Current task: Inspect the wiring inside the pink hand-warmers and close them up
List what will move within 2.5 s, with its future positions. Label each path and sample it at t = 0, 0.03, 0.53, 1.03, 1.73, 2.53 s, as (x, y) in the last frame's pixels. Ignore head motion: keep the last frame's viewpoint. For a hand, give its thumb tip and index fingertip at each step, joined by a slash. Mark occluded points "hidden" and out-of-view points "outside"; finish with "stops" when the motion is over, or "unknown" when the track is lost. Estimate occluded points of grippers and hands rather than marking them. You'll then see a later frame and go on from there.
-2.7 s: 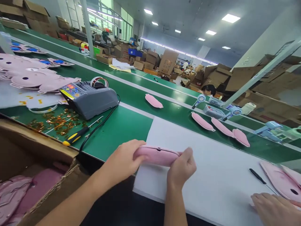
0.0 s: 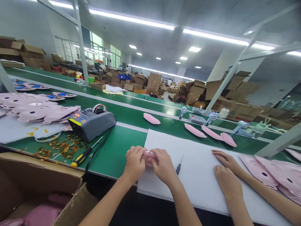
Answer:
pink hand-warmer: (149, 156) (150, 156) (140, 123) (143, 122) stops
left hand: (144, 155)/(148, 155) (144, 153)/(148, 153) (135, 133)/(139, 134) unknown
right hand: (152, 160)/(148, 155) (153, 159)/(149, 154) (142, 115)/(143, 115) (144, 131)/(143, 133) (140, 129)/(142, 129) (146, 127)/(147, 127)

